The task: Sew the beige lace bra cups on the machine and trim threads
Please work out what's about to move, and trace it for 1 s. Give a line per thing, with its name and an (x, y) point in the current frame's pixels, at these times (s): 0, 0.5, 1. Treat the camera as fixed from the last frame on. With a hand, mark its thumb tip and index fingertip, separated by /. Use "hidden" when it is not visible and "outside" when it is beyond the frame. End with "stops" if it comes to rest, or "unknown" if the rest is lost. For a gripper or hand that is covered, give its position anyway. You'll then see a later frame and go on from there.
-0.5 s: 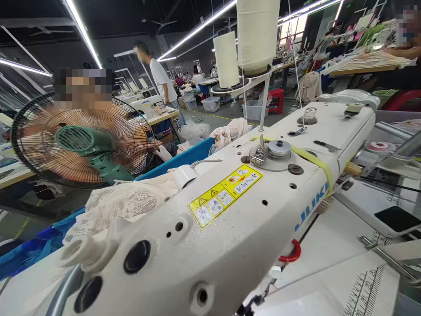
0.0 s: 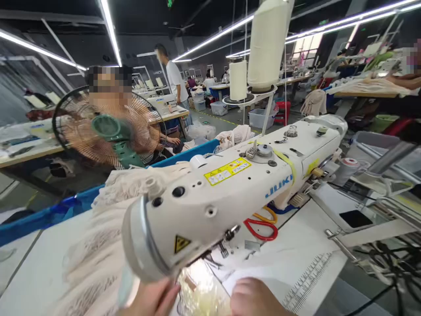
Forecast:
beige lace bra cup: hidden outside (105, 315)

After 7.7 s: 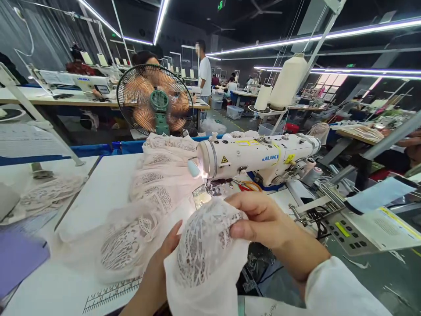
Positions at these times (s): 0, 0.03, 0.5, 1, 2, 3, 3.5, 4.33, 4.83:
beige lace bra cup: (205, 244) (208, 241) (170, 205) (158, 201) (154, 202) (155, 202) (155, 198) (153, 197) (154, 195)
left hand: (192, 247)/(193, 231) (192, 247)/(193, 231) (163, 200)/(162, 194) (158, 220)/(157, 201) (212, 202)/(209, 196) (209, 204)/(209, 197) (206, 209)/(212, 206) (203, 210)/(211, 207) (199, 201)/(207, 201)
right hand: (235, 230)/(225, 223) (240, 231)/(229, 224) (214, 214)/(210, 213) (213, 202)/(207, 205) (219, 229)/(213, 220) (216, 232)/(211, 223) (212, 227)/(208, 219) (216, 223)/(210, 219) (216, 220)/(211, 218)

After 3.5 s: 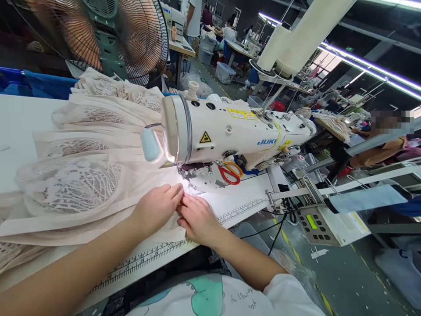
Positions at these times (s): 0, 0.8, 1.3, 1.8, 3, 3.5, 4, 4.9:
beige lace bra cup: (80, 186) (78, 184) (79, 180) (72, 173) (60, 278) (104, 219) (97, 223) (74, 224)
left hand: (171, 199)/(180, 193) (167, 199)/(178, 195) (162, 187)/(175, 186) (158, 177)/(171, 177) (32, 214)/(77, 199) (150, 172)/(156, 166) (168, 156)/(162, 162) (179, 194)/(177, 183)
right hand: (177, 221)/(173, 210) (182, 218)/(176, 212) (183, 216)/(177, 211) (182, 216)/(177, 210) (200, 217)/(199, 221) (175, 213)/(172, 212) (167, 211)/(164, 204) (179, 214)/(180, 200)

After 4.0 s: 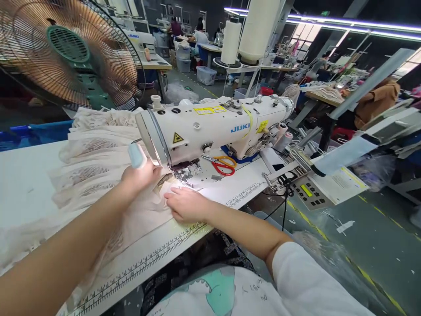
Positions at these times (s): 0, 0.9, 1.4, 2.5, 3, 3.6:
beige lace bra cup: (112, 233) (93, 237) (91, 235) (96, 228) (93, 222) (101, 217)
left hand: (160, 165)/(157, 171) (178, 195)/(176, 187) (178, 194)/(177, 186) (175, 192)/(180, 191) (167, 188)/(175, 188) (141, 228)/(141, 230)
right hand: (171, 212)/(167, 206) (182, 212)/(181, 201) stops

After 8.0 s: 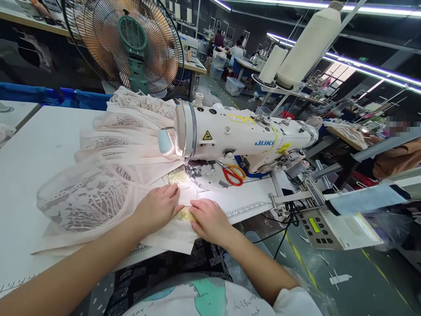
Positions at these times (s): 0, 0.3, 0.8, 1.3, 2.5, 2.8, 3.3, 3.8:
beige lace bra cup: (91, 200) (93, 195) (98, 192) (96, 191) (101, 187) (101, 188) (102, 187) (101, 183)
left hand: (181, 203)/(177, 194) (185, 194)/(181, 184) (187, 186)/(183, 180) (188, 185)/(183, 179) (179, 199)/(188, 193) (180, 196)/(184, 193) (180, 192)/(182, 188) (180, 191)/(183, 187)
right hand: (190, 221)/(188, 211) (186, 228)/(181, 219) (187, 218)/(182, 208) (188, 220)/(183, 209) (188, 212)/(184, 204) (191, 209)/(186, 203) (194, 208)/(187, 204) (194, 207)/(187, 203)

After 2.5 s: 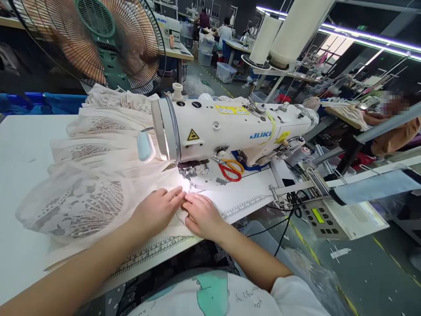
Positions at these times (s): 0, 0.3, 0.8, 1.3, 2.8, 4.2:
beige lace bra cup: (82, 206) (81, 208) (81, 206) (80, 202) (74, 195) (70, 248)
left hand: (174, 205)/(183, 197) (175, 202)/(179, 198) (174, 198)/(177, 193) (173, 197)/(178, 191) (165, 180)/(169, 179) (58, 185)/(57, 200)
right hand: (185, 218)/(180, 210) (188, 216)/(181, 209) (190, 215)/(182, 210) (191, 213)/(183, 210) (186, 219)/(178, 212) (198, 218)/(193, 214)

